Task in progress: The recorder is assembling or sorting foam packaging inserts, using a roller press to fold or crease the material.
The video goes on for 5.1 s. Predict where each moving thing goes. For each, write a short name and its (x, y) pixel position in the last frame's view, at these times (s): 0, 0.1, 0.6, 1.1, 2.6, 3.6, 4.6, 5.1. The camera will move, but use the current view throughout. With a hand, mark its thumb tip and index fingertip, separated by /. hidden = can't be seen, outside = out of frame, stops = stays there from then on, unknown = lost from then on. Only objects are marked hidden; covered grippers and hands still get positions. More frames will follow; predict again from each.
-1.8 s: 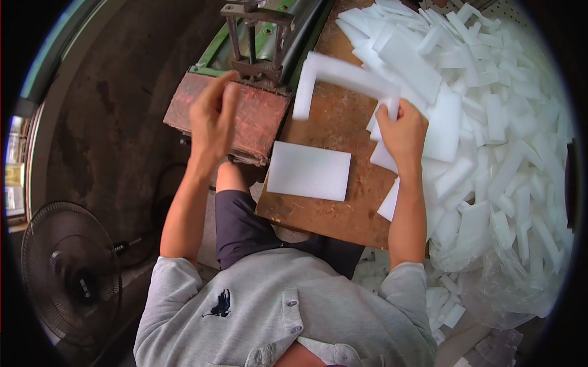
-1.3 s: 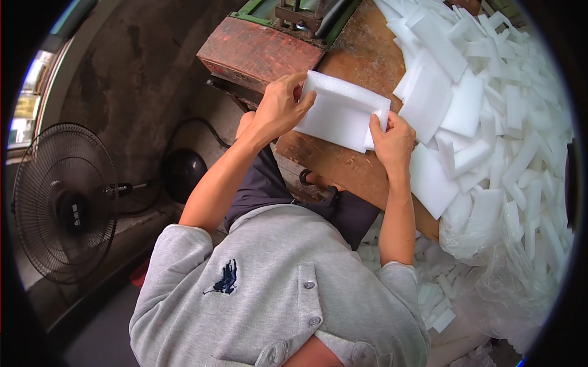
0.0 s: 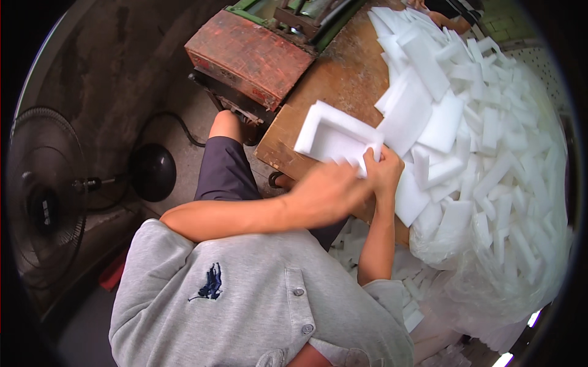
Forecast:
U-shaped white foam piece: (347, 123) (350, 128) (357, 136) (340, 146) (413, 228) hidden hidden hidden
flat white foam sheet: (336, 148) (338, 153) (343, 157) (341, 134) (414, 258) hidden hidden hidden
U-shaped white foam piece: (444, 171) (444, 171) (444, 171) (444, 171) (444, 171) (458, 177) (258, 73) outside
flat white foam sheet: (405, 115) (405, 115) (405, 115) (405, 115) (405, 115) (327, 132) (318, 123) (325, 127)
left hand: (350, 201)/(368, 174) (359, 230)/(383, 212) (333, 158)/(356, 124) (309, 141)/(322, 116) (372, 180)/(393, 164) (317, 91)/(327, 84) (213, 88)/(207, 73) outside
right hand: (369, 147)/(376, 154) (369, 152)/(376, 159) (365, 155)/(371, 161) (349, 176)/(370, 165) (417, 281)/(423, 256) (418, 201)/(430, 192) (318, 156)/(320, 122) (345, 100)/(351, 84)

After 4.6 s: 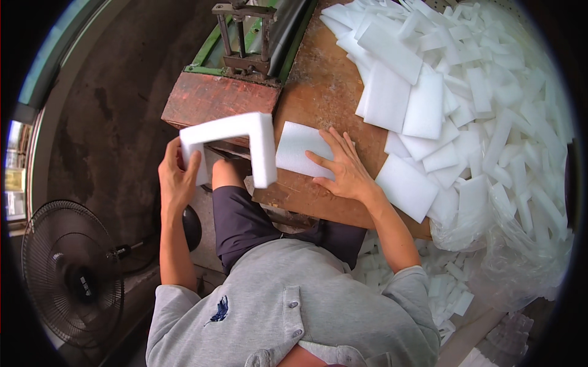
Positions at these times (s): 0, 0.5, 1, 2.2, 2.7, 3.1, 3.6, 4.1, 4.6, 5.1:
U-shaped white foam piece: (228, 128) (194, 30) (236, 43) (320, 122) (321, 125) (323, 128) (323, 128) (327, 131) (325, 134) (338, 137)
flat white foam sheet: (305, 150) (313, 152) (313, 152) (313, 152) (315, 153) (316, 155) (315, 155) (327, 161) (317, 160) (324, 163)
left hand: (197, 151)/(187, 139) (172, 44)/(166, 44) (222, 36)/(222, 33) (285, 123)/(274, 125) (286, 127)/(278, 126) (288, 128)/(281, 126) (289, 129)/(281, 124) (320, 172)/(336, 135) (298, 131)/(298, 97) (306, 171)/(334, 136)
right hand: (315, 182)/(306, 150) (321, 121)/(322, 102) (295, 50)/(305, 59) (350, 140)/(361, 147) (349, 139)/(358, 143) (348, 144)/(360, 153) (346, 148)/(356, 151) (348, 149)/(355, 151) (351, 149)/(361, 152) (347, 152)/(357, 161)

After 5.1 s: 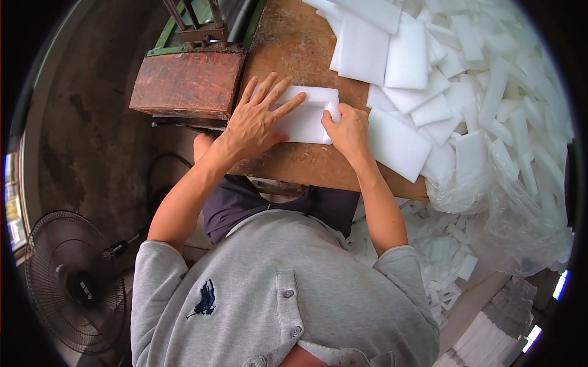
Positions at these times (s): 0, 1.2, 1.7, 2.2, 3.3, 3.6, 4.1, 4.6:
U-shaped white foam piece: (311, 95) (425, 196) hidden hidden hidden hidden hidden hidden
flat white foam sheet: (301, 125) (438, 223) hidden hidden hidden hidden hidden hidden
U-shaped white foam piece: (494, 90) (494, 90) (493, 92) (476, 96) (173, 12) (198, 16) (221, 17) (297, 17)
flat white foam sheet: (369, 12) (369, 12) outside (296, 119) (298, 126) stops
left hand: (282, 135)/(306, 93) (389, 181)/(378, 110) outside (258, 129)/(240, 104) (154, 32)/(150, 26) (180, 29)/(177, 26) (194, 16)/(195, 12) (162, 37)/(166, 31)
right hand: (324, 110)/(337, 119) (434, 232)/(439, 232) (468, 133)/(489, 129) (469, 125)/(487, 114) (287, 36)/(285, 44) (254, 7)/(265, 22) (255, 9)/(267, 19) (331, 30)/(344, 34)

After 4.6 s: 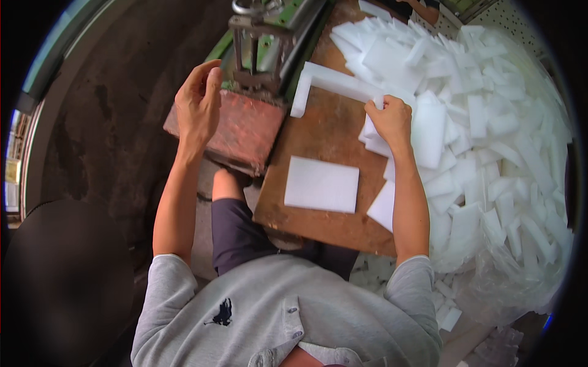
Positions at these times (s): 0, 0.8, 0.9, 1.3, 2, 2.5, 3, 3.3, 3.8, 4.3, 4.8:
U-shaped white foam piece: (340, 83) (333, 168) (332, 168) (331, 168) (347, 178) (353, 183) (353, 206) (371, 234) (414, 241) hidden hidden
flat white foam sheet: (322, 184) (322, 184) (322, 184) (321, 187) (353, 200) (344, 207) (345, 183) (359, 203) (441, 222) hidden hidden
flat white foam sheet: (382, 207) (382, 207) (382, 207) (382, 207) (382, 207) (382, 207) (382, 207) (382, 207) (381, 181) (326, 175) (311, 177)
left hand: (219, 72)/(221, 65) (300, 168)/(287, 156) (299, 168)/(287, 155) (296, 169)/(287, 159) (375, 261)/(388, 245) (329, 187)/(334, 173) (308, 198)/(319, 180) (315, 218)/(317, 190) (376, 218)/(397, 183) (317, 186)/(310, 160) (295, 204)/(293, 180)
right hand: (367, 103)/(376, 107) (357, 174)/(368, 182) (356, 174)/(367, 182) (353, 175)/(364, 183) (375, 189)/(388, 196) (372, 193)/(382, 200) (368, 213)/(381, 205) (380, 237)/(397, 232) (424, 215)/(417, 199) (458, 303)/(468, 282) (479, 106)/(482, 119)

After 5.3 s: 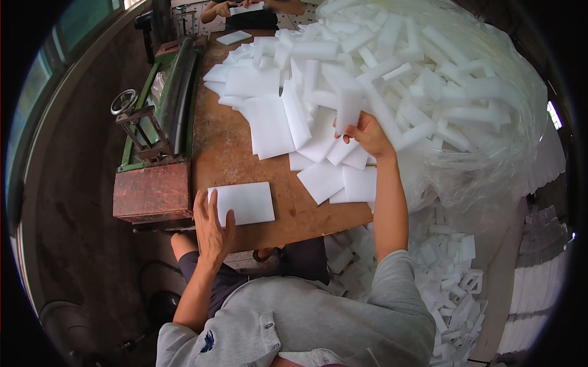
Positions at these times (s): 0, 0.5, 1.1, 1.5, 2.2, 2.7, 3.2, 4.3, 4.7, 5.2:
flat white foam sheet: (242, 204) (240, 206) (240, 206) (240, 206) (240, 206) (242, 207) (225, 206) stops
U-shaped white foam piece: (344, 92) (328, 102) (273, 142) (204, 134) (368, 112) hidden hidden hidden hidden hidden
U-shaped white foam piece: hidden (261, 118) (261, 118) (261, 118) (261, 118) (207, 200) (164, 209) (138, 126) (147, 131) (206, 106)
left hand: (228, 213)/(214, 189) (273, 169)/(229, 130) (256, 150)/(232, 133) (192, 180)/(180, 168) (206, 231)/(183, 223) (192, 222)/(184, 222) (161, 245)/(153, 238) (128, 139)/(127, 138) (138, 138)/(137, 138) (186, 199)/(182, 193)
right hand: (343, 126)/(338, 118) (373, 149)/(347, 129) (347, 117)/(334, 109) (285, 207)/(290, 178) (360, 152)/(371, 139) (272, 199)/(271, 185) (247, 180)/(240, 167) (200, 126)/(207, 124) (183, 118)/(196, 123) (224, 101)/(234, 98)

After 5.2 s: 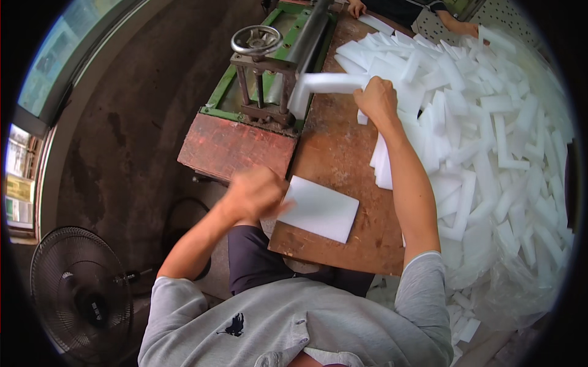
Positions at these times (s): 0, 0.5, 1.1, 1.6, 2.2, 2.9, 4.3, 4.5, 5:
flat white foam sheet: (318, 209) (318, 209) (318, 209) (323, 209) (323, 208) (353, 221) hidden hidden hidden
U-shaped white foam piece: (333, 83) (360, 164) (341, 174) (341, 175) (338, 174) (365, 188) hidden hidden hidden
flat white foam sheet: (400, 153) (400, 153) (400, 153) (400, 153) (400, 153) (400, 153) (390, 162) (383, 166) (322, 227)
U-shaped white foam piece: (465, 204) (465, 204) (465, 204) (465, 204) (465, 204) (465, 204) (465, 204) (460, 212) (443, 223)
left hand: (284, 186)/(281, 177) (295, 188)/(288, 173) (312, 175)/(300, 167) (310, 175)/(298, 168) (309, 174)/(301, 165) (382, 292)/(392, 270) (359, 171)/(351, 168) (346, 171)/(342, 168) (290, 187)/(292, 183)
right hand: (360, 90)/(370, 91) (387, 195)/(394, 205) (363, 200)/(375, 212) (361, 200)/(373, 211) (359, 197)/(370, 207) (380, 205)/(394, 211) (429, 226)/(440, 214) (440, 231)/(440, 226) (443, 260)/(435, 261)

